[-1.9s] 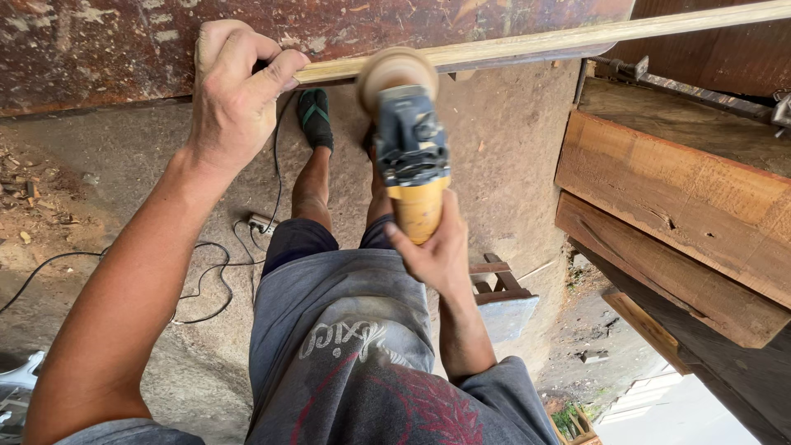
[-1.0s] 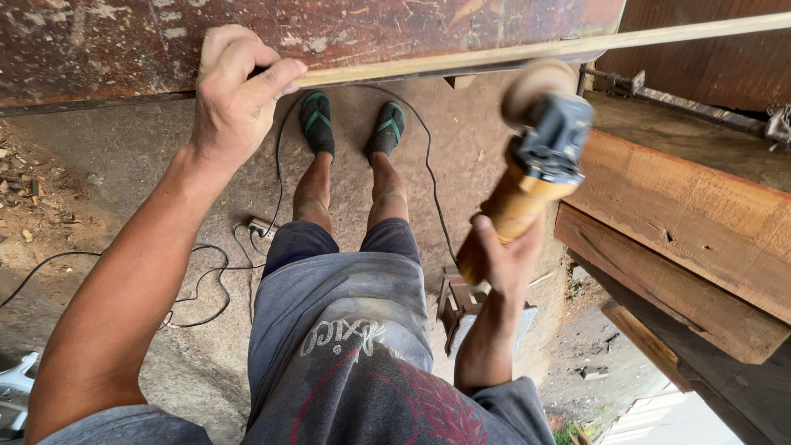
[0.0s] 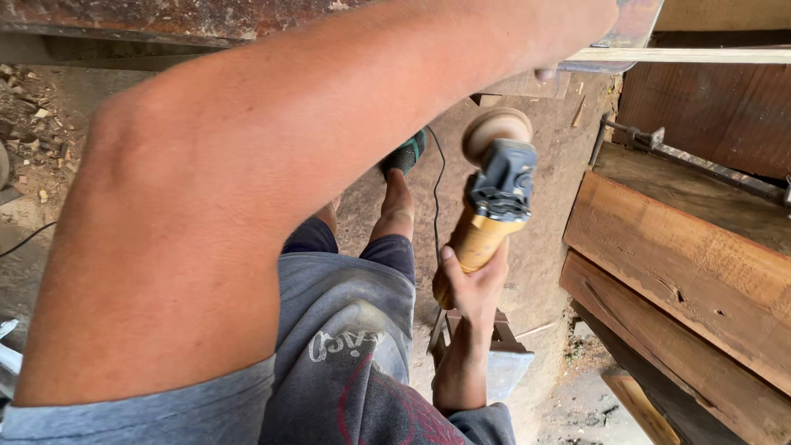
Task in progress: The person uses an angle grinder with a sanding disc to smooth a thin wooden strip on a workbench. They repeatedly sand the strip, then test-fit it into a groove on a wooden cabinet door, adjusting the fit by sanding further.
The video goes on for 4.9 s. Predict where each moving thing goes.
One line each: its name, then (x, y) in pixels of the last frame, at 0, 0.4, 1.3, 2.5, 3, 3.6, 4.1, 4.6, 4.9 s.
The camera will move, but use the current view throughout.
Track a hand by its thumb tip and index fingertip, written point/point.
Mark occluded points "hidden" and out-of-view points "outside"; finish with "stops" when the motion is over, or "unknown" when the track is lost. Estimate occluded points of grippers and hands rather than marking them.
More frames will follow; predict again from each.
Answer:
yellow angle grinder with sanding disc: (494, 213) (440, 183) hidden (449, 178) (479, 211) (444, 152) (417, 137) (466, 145) (455, 146)
thin pale wooden strip: (606, 54) (588, 52) (621, 62) (591, 60) (561, 48) (543, 44) (543, 42) (556, 38) (558, 39)
left hand: (543, 51)/(548, 30) (558, 47)/(564, 25) (593, 33)/(601, 9) (580, 46)/(572, 31) (371, 50)/(368, 17) (332, 34)/(340, 25) (331, 38)/(339, 28) stops
right hand: (447, 248)/(480, 226) (402, 227)/(438, 201) (368, 201)/(395, 179) (411, 225)/(445, 201) (438, 255)/(469, 227) (404, 202)/(440, 174) (383, 193)/(423, 158) (426, 195)/(462, 170) (419, 195)/(457, 167)

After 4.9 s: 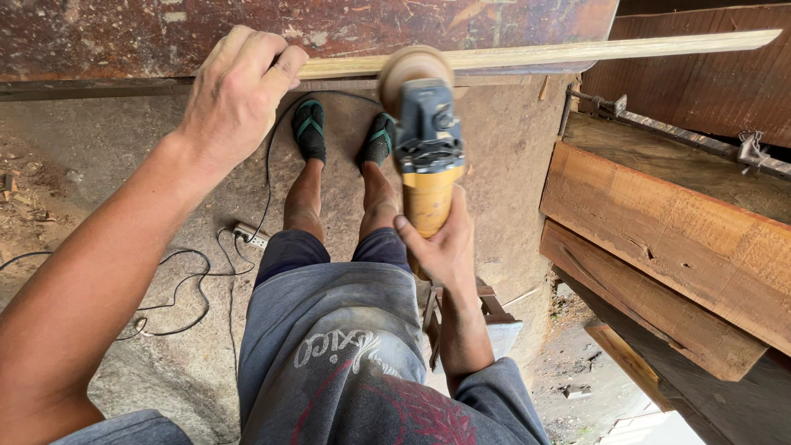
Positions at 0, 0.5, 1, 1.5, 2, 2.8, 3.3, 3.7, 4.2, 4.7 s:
yellow angle grinder with sanding disc: (429, 164) (472, 164) (412, 164) (503, 157) (562, 154) (722, 277) (733, 336) (755, 360) (775, 365) (731, 320)
thin pale wooden strip: (519, 56) (521, 54) (526, 55) (539, 55) (519, 58) (483, 96) (483, 96) (483, 96) (483, 96) (465, 57)
left hand: (288, 75)/(292, 65) (287, 76)/(293, 64) (291, 74)/(294, 63) (299, 70)/(298, 62) (280, 77)/(285, 71) (558, 322)/(584, 288) (610, 389)/(602, 353) (612, 388)/(596, 339) (619, 410)/(599, 343) (405, 63)/(412, 33)
right hand: (399, 218)/(433, 184) (435, 213)/(469, 185) (400, 221)/(433, 176) (467, 209)/(501, 178) (519, 208)/(545, 185) (670, 309)/(653, 275) (668, 355)/(652, 317) (687, 384)/(680, 329) (682, 384)/(697, 312) (646, 343)/(645, 304)

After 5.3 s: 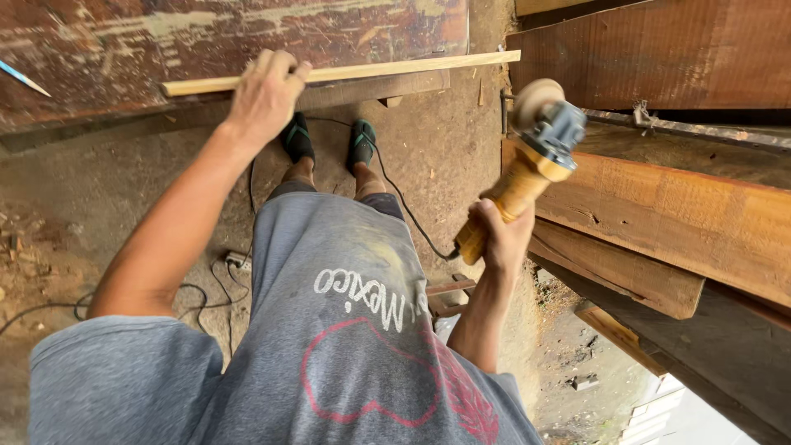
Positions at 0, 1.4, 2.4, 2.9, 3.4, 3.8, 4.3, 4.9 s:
yellow angle grinder with sanding disc: (534, 167) (426, 121) (483, 116) (501, 118) (485, 118) (517, 121) (305, 131) (314, 134)
thin pale wooden strip: (344, 73) (340, 55) (343, 57) (348, 61) (345, 65) (351, 59) (307, 66) (315, 60)
left hand: (302, 74)/(298, 71) (299, 74)/(301, 68) (299, 76)/(302, 68) (295, 82)/(297, 74) (292, 85)/(292, 78) (288, 95)/(286, 60) (186, 81)/(187, 78) (183, 81)/(185, 86)
right hand: (485, 201)/(502, 185) (407, 167)/(430, 141) (458, 157)/(478, 140) (476, 155)/(495, 142) (465, 160)/(487, 138) (477, 162)/(497, 145) (293, 187)/(316, 151) (298, 184)/(324, 155)

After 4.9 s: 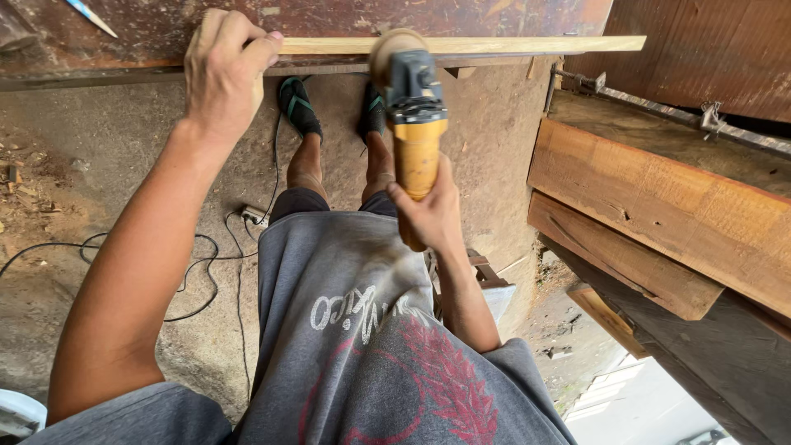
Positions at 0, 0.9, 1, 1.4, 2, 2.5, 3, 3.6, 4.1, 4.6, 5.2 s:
yellow angle grinder with sanding disc: (417, 130) (495, 123) (528, 124) (583, 157) (643, 171) (625, 157) (482, 139) (417, 112) (474, 146) (512, 172) (523, 184)
thin pale wooden strip: (445, 46) (439, 40) (437, 42) (463, 43) (340, 47) outside outside outside outside outside outside
left hand: (269, 47)/(269, 54) (264, 54)/(271, 48) (264, 53)/(271, 48) (430, 69)/(431, 36) outside/(303, 10) outside outside outside outside outside outside
right hand: (392, 186)/(423, 153) (461, 174)/(488, 155) (487, 173)/(512, 154) (535, 195)/(550, 180) (594, 202)/(607, 187) (573, 198)/(588, 185) (439, 187)/(470, 167) (380, 163)/(421, 138) (431, 179)/(459, 170) (468, 195)/(487, 191) (472, 210)/(494, 201)

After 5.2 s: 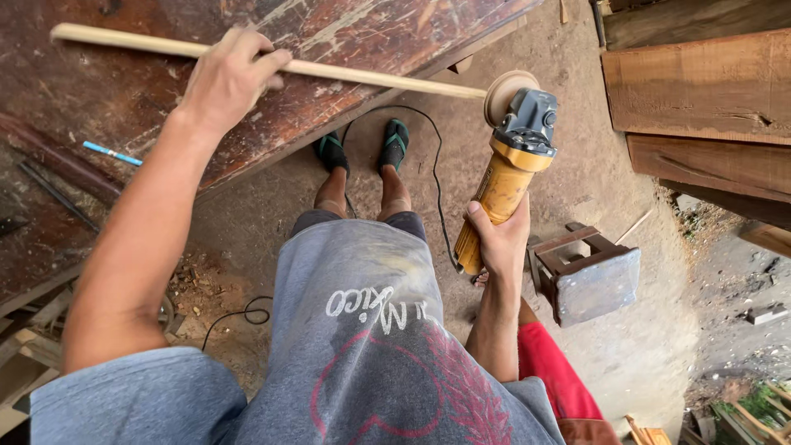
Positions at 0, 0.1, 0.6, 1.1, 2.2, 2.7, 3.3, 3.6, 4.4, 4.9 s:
yellow angle grinder with sanding disc: (517, 161) (512, 160) (420, 144) (412, 140) (439, 141) (461, 143) (384, 143) (342, 135) (356, 136) (421, 132)
thin pale wooden strip: (282, 64) (284, 71) (280, 67) (280, 67) (295, 68) (279, 67) (350, 71) (353, 69) (364, 67) (363, 69)
left hand: (281, 80)/(288, 58) (280, 71)/(284, 67) (271, 65)/(277, 60) (267, 67)/(273, 64) (266, 71)/(273, 63) (261, 66)/(272, 60) (242, 78)/(247, 69) (244, 75)/(251, 63) (238, 80)/(249, 66) (243, 86)/(246, 69)
right hand: (471, 204)/(496, 187) (467, 205)/(493, 187) (394, 196)/(425, 172) (386, 188)/(420, 162) (413, 188)/(448, 164) (428, 187)/(458, 170) (359, 197)/(391, 167) (324, 190)/(355, 158) (344, 189)/(373, 153) (394, 181)/(423, 158)

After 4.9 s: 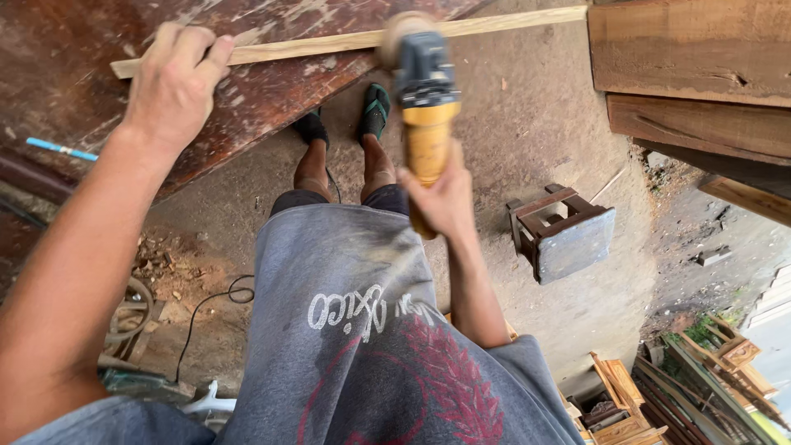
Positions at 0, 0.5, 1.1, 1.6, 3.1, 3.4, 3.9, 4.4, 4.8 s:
yellow angle grinder with sanding disc: (428, 114) (568, 120) (611, 159) (582, 146) (416, 141) (402, 141) (421, 143) (540, 183) (525, 174)
thin pale wooden strip: (358, 41) (361, 40) (327, 54) (237, 40) (221, 42) (244, 44) (260, 47) (213, 39) (213, 39)
left hand: (220, 65)/(223, 45) (232, 69)/(229, 43) outside (202, 30)/(208, 44) (247, 51)/(256, 34) (239, 48)/(254, 33) (235, 44)/(250, 34) (337, 129)/(324, 88) (423, 302)/(443, 272)
right hand: (401, 170)/(429, 142) (520, 162)/(544, 143) (566, 196)/(579, 179) (537, 193)/(554, 172) (383, 193)/(417, 168) (378, 195)/(413, 165) (400, 196)/(434, 171) (484, 217)/(502, 200) (463, 211)/(480, 187)

